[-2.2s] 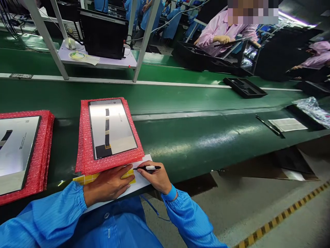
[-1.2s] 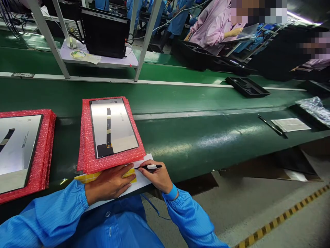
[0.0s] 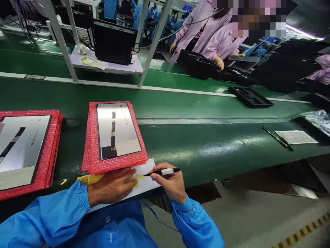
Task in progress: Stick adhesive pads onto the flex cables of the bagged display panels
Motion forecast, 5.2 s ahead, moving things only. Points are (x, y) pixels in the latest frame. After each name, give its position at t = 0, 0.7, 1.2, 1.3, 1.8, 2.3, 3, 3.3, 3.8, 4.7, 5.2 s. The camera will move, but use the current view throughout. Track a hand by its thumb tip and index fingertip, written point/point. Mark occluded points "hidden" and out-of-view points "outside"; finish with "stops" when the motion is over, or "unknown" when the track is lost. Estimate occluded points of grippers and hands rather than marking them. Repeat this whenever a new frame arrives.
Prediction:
black tweezers with white band: (163, 172) (139, 138) (134, 138) (134, 137) (134, 137) (133, 138) (134, 137) (135, 136) (135, 136) (147, 141) (156, 176)
yellow adhesive pad: (139, 177) (118, 149) (114, 148) (114, 147) (114, 147) (114, 148) (116, 146) hidden hidden (114, 148) (114, 148)
left hand: (131, 186)/(137, 180) (102, 166)/(110, 154) (102, 168)/(109, 154) (101, 167)/(110, 154) (102, 167)/(109, 154) (102, 167)/(110, 154) (109, 182)/(118, 154) (114, 191)/(123, 152) (110, 186)/(121, 157) (106, 180)/(112, 159) (82, 201)/(88, 185)
right hand: (150, 173)/(152, 170) (125, 142)/(132, 141) (120, 140)/(127, 140) (121, 140)/(128, 140) (121, 140)/(128, 139) (121, 140)/(128, 140) (124, 139)/(128, 139) (124, 137)/(129, 139) (124, 136)/(129, 139) (135, 139)/(138, 141) (144, 174)/(147, 175)

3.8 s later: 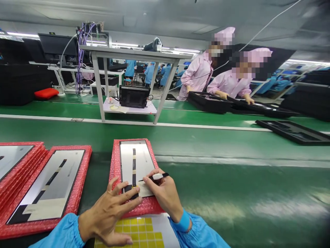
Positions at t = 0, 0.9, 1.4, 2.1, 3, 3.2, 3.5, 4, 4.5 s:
black tweezers with white band: (155, 177) (167, 183) (184, 235) outside outside outside outside outside (189, 241)
white backing sheet: (144, 234) (144, 234) (144, 234) (138, 230) (197, 242) (199, 242) (203, 243) (196, 240) (194, 241)
clear film of yellow stickers: (132, 232) (132, 232) (132, 232) (125, 224) outside outside outside outside (104, 247)
left hand: (128, 240)/(141, 200) (125, 230)/(133, 201) outside/(104, 234) outside/(104, 232) outside/(111, 244) outside/(101, 240) outside/(88, 240) outside/(69, 240) outside/(164, 243)
right hand: (144, 176)/(149, 179) (155, 180)/(158, 183) (168, 229)/(172, 232) outside outside outside outside outside (179, 230)/(170, 224)

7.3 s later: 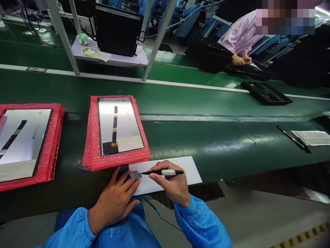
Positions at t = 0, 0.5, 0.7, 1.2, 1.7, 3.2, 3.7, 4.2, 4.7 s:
black tweezers with white band: (163, 172) (152, 140) (144, 136) (139, 135) (138, 135) (138, 135) (138, 136) (137, 136) (138, 133)
gray adhesive pad: (136, 175) (123, 148) (118, 145) (113, 143) (113, 143) (115, 142) (115, 142) hidden hidden
left hand: (139, 199)/(141, 180) (107, 167)/(111, 158) (103, 160)/(109, 150) (102, 163)/(109, 149) (102, 164)/(109, 150) (104, 172)/(112, 149) (105, 173)/(113, 150) (111, 182)/(121, 150) (113, 185)/(124, 152)
right hand: (149, 172)/(152, 170) (138, 141)/(145, 140) (131, 137)/(137, 136) (126, 136)/(133, 136) (125, 136)/(132, 136) (127, 136)/(132, 137) (126, 137)/(131, 138) (125, 137)/(131, 137) (128, 133)/(132, 135)

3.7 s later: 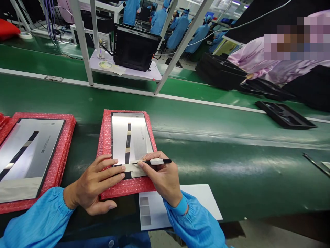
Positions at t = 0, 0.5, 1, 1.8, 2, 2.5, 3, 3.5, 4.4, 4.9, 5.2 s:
black tweezers with white band: (153, 162) (152, 161) (154, 159) (155, 159) (155, 159) (155, 160) (161, 159) (173, 165) (167, 164) (179, 155) (175, 158)
gray adhesive pad: (128, 167) hidden hidden (129, 172) (129, 172) (129, 172) (129, 172) (129, 172) (125, 174) (123, 172) (119, 171)
left hand: (114, 203)/(125, 176) (119, 214)/(133, 175) (121, 218)/(136, 179) (108, 200)/(123, 175) (115, 203)/(128, 173) (117, 211)/(134, 179) (113, 178)/(118, 162) (107, 152)/(99, 161) (108, 152)/(99, 162) (109, 149)/(103, 158) (112, 150)/(107, 146)
right hand: (140, 162)/(145, 162) (139, 161)/(144, 161) (142, 157)/(147, 159) (143, 157)/(147, 159) (143, 158)/(147, 160) (143, 158)/(148, 160) (151, 156)/(153, 158) (161, 165)/(164, 173) (154, 171)/(161, 176) (170, 149)/(172, 158) (168, 151)/(168, 158)

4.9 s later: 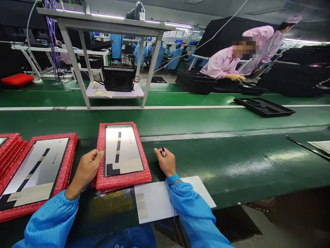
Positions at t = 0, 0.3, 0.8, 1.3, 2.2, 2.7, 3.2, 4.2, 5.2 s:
black tweezers with white band: (163, 152) (162, 155) (165, 155) (164, 154) (164, 154) (165, 154) (185, 157) (159, 194) (160, 195)
display panel on red bubble bag: (123, 150) (119, 149) (71, 159) (40, 167) (48, 167) (48, 167) (39, 166) stops
gray adhesive pad: (116, 166) (112, 165) (53, 177) (16, 188) hidden hidden hidden hidden hidden
left hand: (105, 152)/(102, 161) (106, 151)/(104, 152) (54, 166)/(52, 167) (22, 174)/(13, 173) (73, 138)/(72, 135) (72, 135)/(73, 132) (113, 224)/(118, 214) (140, 214)/(146, 204) (140, 215)/(146, 204)
right hand: (155, 148)/(160, 157) (155, 150)/(157, 157) (156, 149)/(159, 156) (155, 149)/(158, 155) (156, 149)/(158, 155) (156, 149)/(158, 156) (179, 147)/(172, 152) (149, 194)/(149, 194) (150, 196)/(149, 195)

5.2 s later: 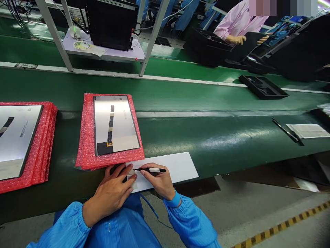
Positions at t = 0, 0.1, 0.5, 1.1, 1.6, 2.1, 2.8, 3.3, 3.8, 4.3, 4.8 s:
black tweezers with white band: (152, 169) (152, 170) (152, 170) (150, 169) (170, 167) (161, 156) (161, 171) (168, 169) (141, 179) (137, 179) (136, 178)
gray adhesive pad: (131, 172) (131, 172) (131, 172) (131, 172) (141, 172) (132, 165) (143, 167) stops
left hand: (130, 186)/(137, 176) (130, 186)/(137, 176) (130, 186)/(137, 177) (130, 186)/(136, 176) (129, 188)/(136, 181) (92, 177)/(97, 174) (140, 200)/(144, 181) (134, 194)/(138, 179) (107, 186)/(112, 174) (114, 184)/(118, 171) (114, 183)/(118, 170)
right hand: (141, 170)/(140, 169) (141, 170)/(140, 169) (142, 170)/(141, 169) (141, 170)/(140, 169) (157, 167)/(160, 163) (146, 158)/(151, 156) (152, 170)/(152, 169) (158, 165)/(160, 165) (129, 179)/(129, 179) (125, 178)/(124, 178) (125, 178)/(124, 177)

